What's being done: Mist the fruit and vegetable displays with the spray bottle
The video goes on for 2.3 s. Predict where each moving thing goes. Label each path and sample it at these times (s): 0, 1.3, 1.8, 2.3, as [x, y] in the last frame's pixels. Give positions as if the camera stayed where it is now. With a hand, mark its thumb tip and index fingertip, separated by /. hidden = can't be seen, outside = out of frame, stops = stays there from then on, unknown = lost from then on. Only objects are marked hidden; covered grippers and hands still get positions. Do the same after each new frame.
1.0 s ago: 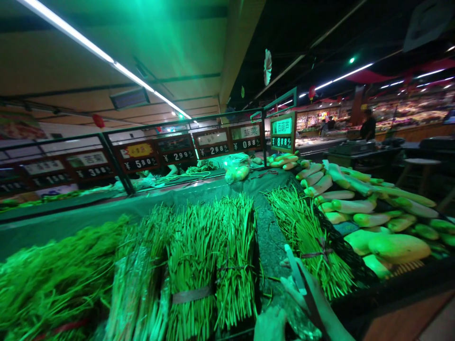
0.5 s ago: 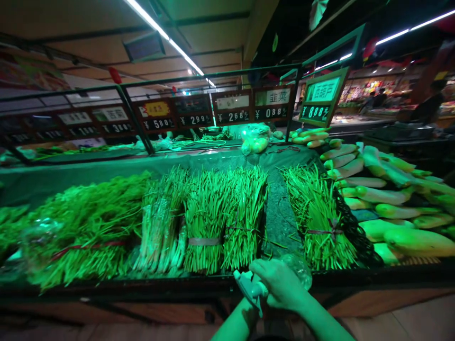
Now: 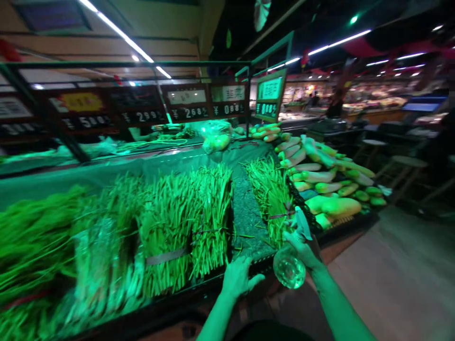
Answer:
clear spray bottle with trigger head: [291, 259] hidden [270, 256] hidden

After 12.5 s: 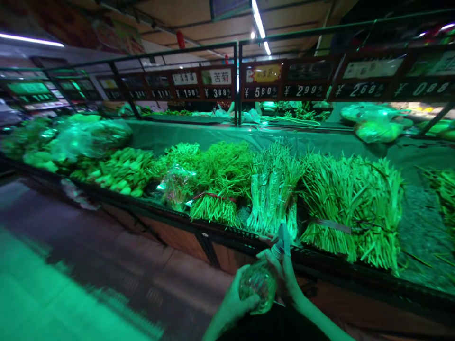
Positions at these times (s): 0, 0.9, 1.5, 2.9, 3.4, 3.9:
clear spray bottle with trigger head: [262, 281] [178, 254] [207, 196] [148, 187] [159, 197] [162, 208]
right hand: [265, 250]/[272, 228] [162, 238]/[170, 229] [210, 176]/[215, 172] [132, 169]/[144, 168] [159, 178]/[171, 177] [162, 186]/[174, 187]

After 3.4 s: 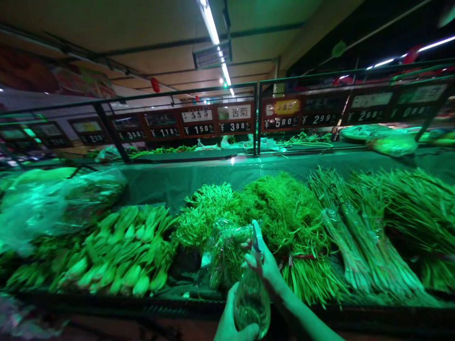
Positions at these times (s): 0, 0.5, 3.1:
clear spray bottle with trigger head: [252, 294] [259, 312] outside
left hand: [253, 328]/[246, 283] outside/[257, 302] outside
right hand: [242, 256]/[246, 244] [248, 269]/[254, 261] outside/[203, 321]

